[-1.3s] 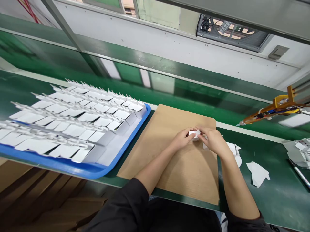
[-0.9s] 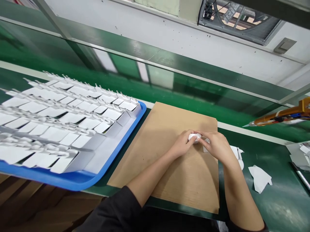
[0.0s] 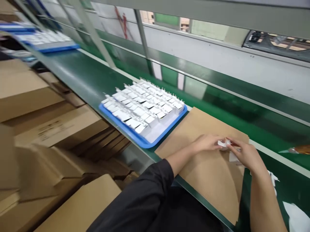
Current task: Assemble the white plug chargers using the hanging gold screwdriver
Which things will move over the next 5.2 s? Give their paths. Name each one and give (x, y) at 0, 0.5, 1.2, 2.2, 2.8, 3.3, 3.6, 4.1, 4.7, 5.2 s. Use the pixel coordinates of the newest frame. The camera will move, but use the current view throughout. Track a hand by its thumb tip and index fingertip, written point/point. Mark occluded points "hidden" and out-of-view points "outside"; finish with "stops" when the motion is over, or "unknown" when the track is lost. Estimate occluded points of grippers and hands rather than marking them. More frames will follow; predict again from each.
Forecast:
white plug charger: (223, 144) (161, 127) (172, 116) (173, 114) stops
white plug charger: (233, 157) (233, 157) (233, 157) (233, 157) (238, 155) (233, 150) (233, 148) (236, 151) (241, 153) (242, 153)
hanging gold screwdriver: (303, 149) (303, 149) (303, 149) (303, 149) outside outside outside outside outside outside
left hand: (224, 148)/(225, 145) (165, 130)/(164, 127) (172, 121)/(171, 116) (174, 117)/(172, 111) (242, 166)/(235, 147) (229, 147)/(231, 144) (231, 153)/(231, 144) (229, 157)/(233, 144) (235, 159)/(239, 146) (238, 160)/(240, 146)
right hand: (228, 144)/(225, 139) (236, 145)/(238, 129) (233, 147)/(231, 133) (255, 148)/(253, 135) (302, 145)/outside (273, 143)/(285, 135) (264, 151)/(276, 144) (266, 157)/(277, 152) (266, 154)/(279, 152) (268, 152)/(279, 153)

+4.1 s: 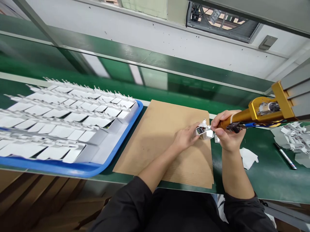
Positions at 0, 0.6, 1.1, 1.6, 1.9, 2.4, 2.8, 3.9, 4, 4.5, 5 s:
left hand: (198, 136)/(199, 124) (202, 137)/(202, 124) (204, 137)/(202, 124) (203, 137)/(202, 124) (203, 137)/(203, 125) (203, 137)/(203, 124) (202, 136)/(201, 123) (206, 137)/(200, 123) stops
right hand: (213, 129)/(222, 121) (214, 127)/(223, 120) (215, 124)/(224, 120) (215, 123)/(224, 122) (214, 123)/(222, 124) (212, 125)/(222, 120) (213, 127)/(222, 120) (201, 129)/(211, 118) (200, 129)/(210, 118) (200, 130)/(211, 118) (202, 127)/(212, 118)

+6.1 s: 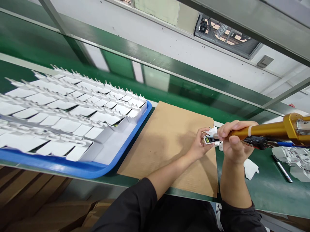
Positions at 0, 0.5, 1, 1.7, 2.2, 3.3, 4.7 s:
white plug charger: (209, 138) (210, 138) (210, 138) (210, 138) (211, 138) (203, 133) (203, 134)
hanging gold screwdriver: (290, 128) (290, 128) (291, 129) (291, 130) (292, 131) (269, 110) (260, 117)
left hand: (218, 145)/(209, 131) (217, 146)/(209, 131) (217, 145)/(209, 132) (218, 145)/(209, 132) (218, 146)/(209, 132) (202, 140)/(203, 129) (202, 139)/(202, 130)
right hand: (228, 136)/(236, 129) (229, 137)/(236, 130) (230, 137)/(237, 130) (230, 137)/(237, 130) (230, 139)/(237, 130) (235, 114)/(245, 109) (205, 133)/(204, 131)

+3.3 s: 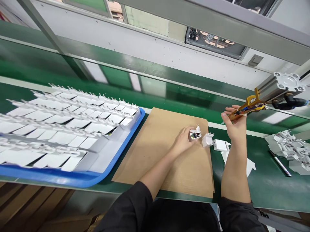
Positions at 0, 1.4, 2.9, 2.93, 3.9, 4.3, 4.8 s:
white plug charger: (195, 134) (194, 135) (196, 136) (196, 136) (126, 133) (121, 134) (119, 132)
left hand: (196, 142)/(196, 130) (196, 140)/(196, 132) (195, 135)/(195, 135) (196, 135)/(195, 135) unknown
right hand: (221, 113)/(231, 107) (198, 134)/(198, 132) (198, 133)/(201, 136) (198, 133)/(201, 136) (134, 125)/(130, 122) (125, 128)/(124, 129) (126, 126)/(120, 121)

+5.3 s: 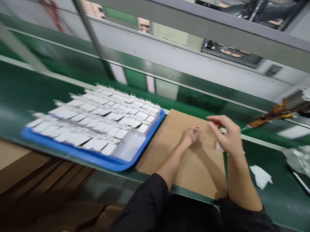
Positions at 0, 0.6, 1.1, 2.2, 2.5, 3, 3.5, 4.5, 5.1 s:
white plug charger: (219, 146) (222, 145) (214, 141) (212, 142) (211, 141) (216, 142) (220, 143) stops
hanging gold screwdriver: (271, 116) (271, 116) (271, 116) (272, 117) (272, 124) (283, 134) (282, 132) (280, 132) (279, 132)
right hand: (212, 123)/(209, 122) (226, 147)/(218, 137) (222, 145)/(215, 137) (258, 126)/(263, 118) (249, 130)/(255, 124) (244, 138)/(250, 133) (241, 138)/(251, 133) (238, 136)/(250, 133) (238, 136)/(249, 132)

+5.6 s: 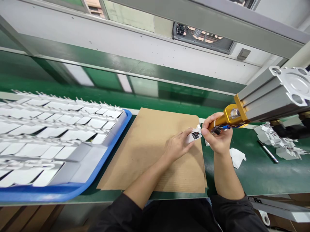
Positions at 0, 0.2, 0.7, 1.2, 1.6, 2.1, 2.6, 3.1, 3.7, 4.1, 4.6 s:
left hand: (193, 142)/(193, 131) (192, 142)/(193, 131) (197, 144)/(193, 133) (199, 144)/(193, 131) stops
right hand: (199, 128)/(209, 121) (198, 129)/(209, 121) (196, 131)/(207, 121) (191, 133)/(205, 123) (191, 136)/(204, 125) (191, 135)/(204, 125) (191, 134)/(204, 126) (191, 135)/(205, 126) (192, 134)/(205, 125) (192, 134)/(206, 125) (192, 137)/(206, 125)

